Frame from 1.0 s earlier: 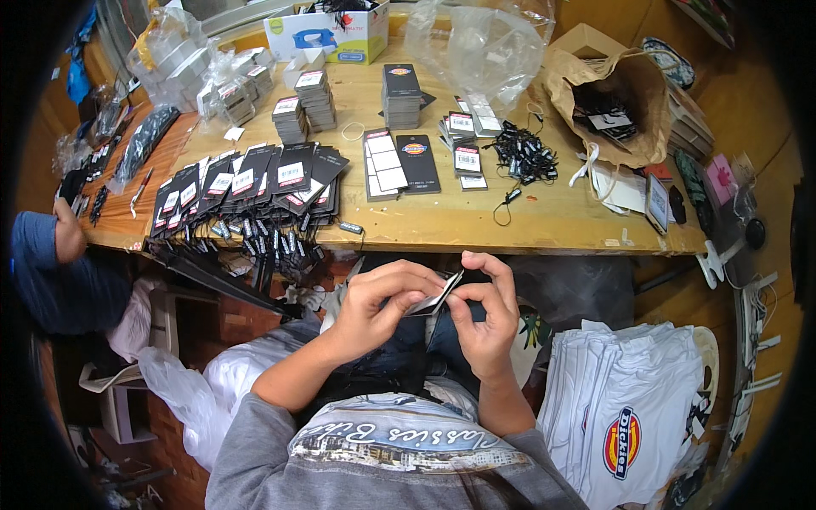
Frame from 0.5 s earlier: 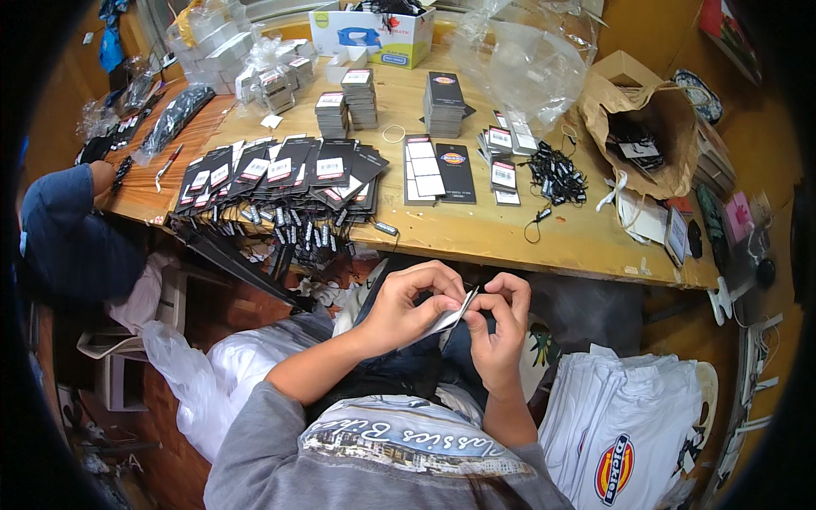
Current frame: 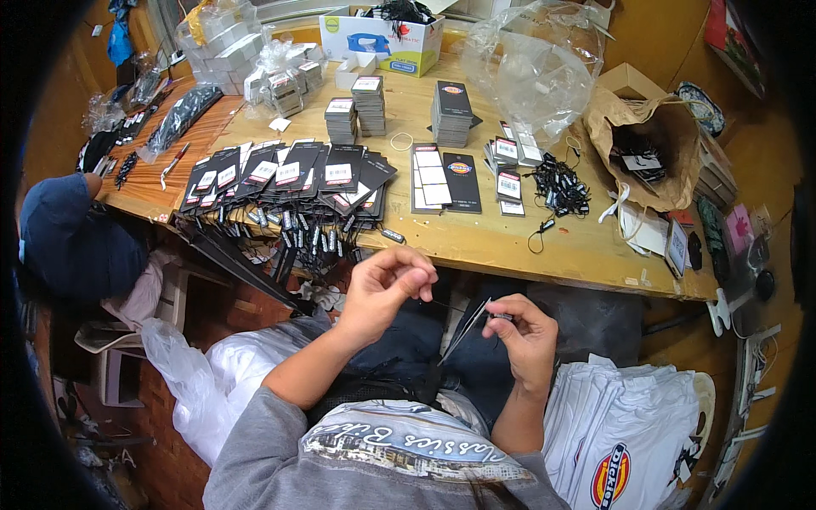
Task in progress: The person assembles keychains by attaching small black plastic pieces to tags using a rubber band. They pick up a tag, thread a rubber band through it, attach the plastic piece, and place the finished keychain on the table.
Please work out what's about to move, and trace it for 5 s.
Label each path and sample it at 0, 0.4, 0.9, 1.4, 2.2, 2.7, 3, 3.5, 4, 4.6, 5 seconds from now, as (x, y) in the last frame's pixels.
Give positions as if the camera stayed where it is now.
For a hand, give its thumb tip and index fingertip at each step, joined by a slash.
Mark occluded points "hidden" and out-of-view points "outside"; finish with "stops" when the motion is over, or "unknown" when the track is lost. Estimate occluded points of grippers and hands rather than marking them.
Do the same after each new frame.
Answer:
black hang tag set with barcode label: (464, 331) (443, 326) (434, 321) (426, 377) (367, 431) (241, 245) (214, 170) (219, 164) (248, 169) stops
black string loop with plastic seal: (500, 316) (491, 317) (476, 325) (469, 345) (376, 402) (220, 228) (186, 205) (190, 198) hidden hidden hidden
long tag with white panels: (431, 176) (431, 176) (431, 176) (431, 176) (431, 176) (431, 176) (431, 176) (431, 176) (431, 176) (438, 179) (430, 154)
left hand: (426, 276)/(430, 272) (462, 314)/(469, 295) (467, 329)/(470, 299) (462, 359)/(481, 322) (374, 422)/(418, 420) (234, 270)/(239, 253) (200, 201)/(197, 187) (200, 196)/(196, 184) (234, 181)/(255, 158) (435, 185)/(427, 133) (433, 128)/(421, 103)
right hand: (488, 321)/(490, 310) (489, 322)/(495, 309) (483, 330)/(486, 325) (474, 349)/(479, 341) (395, 399)/(375, 394) (385, 462)/(352, 449) (371, 299)/(358, 273) (393, 288)/(382, 265) (501, 191)/(501, 171) (465, 200)/(461, 149) (467, 150)/(466, 131)

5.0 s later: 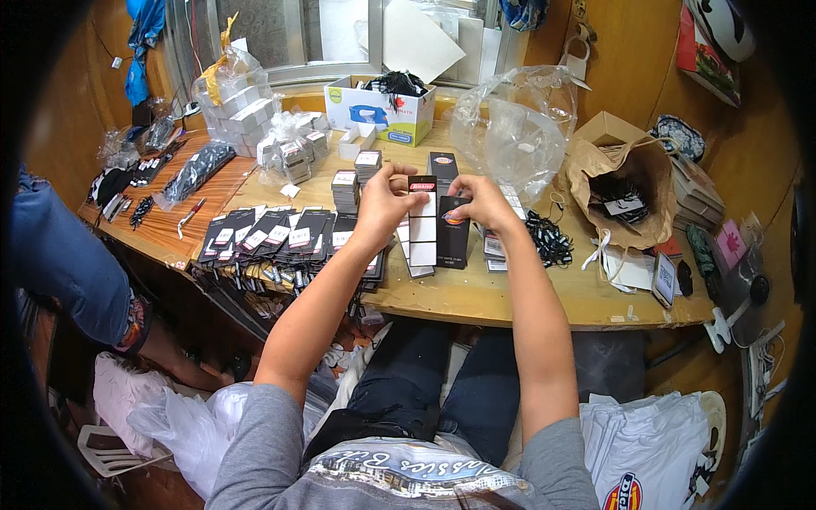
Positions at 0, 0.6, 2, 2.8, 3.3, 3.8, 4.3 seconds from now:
long tag with white panels: (422, 223) (462, 258) (452, 334) (456, 346) (461, 345) (482, 350) (444, 351)
black Dickies logo tag: (453, 232) (465, 260) (455, 331) (459, 343) (465, 342) (488, 349) (448, 347)
small barcode tag: hidden hidden (465, 317) (472, 330) (479, 329) (502, 341) (459, 332)
black string loop with plastic seal: (528, 279) (528, 279) (528, 279) (533, 262) (560, 216) (523, 282) hidden
left hand: (424, 199)/(414, 176) (466, 249)/(462, 235) (458, 307)/(460, 298) (463, 319)/(469, 313) (469, 318)/(476, 312) (497, 330)/(503, 325) (452, 323)/(454, 321)
right hand: (456, 216)/(455, 198) (492, 232)/(499, 227) (477, 302)/(485, 297) (535, 259)/(536, 255) (566, 202)/(565, 196) (551, 248)/(553, 239) (611, 314)/(608, 302)

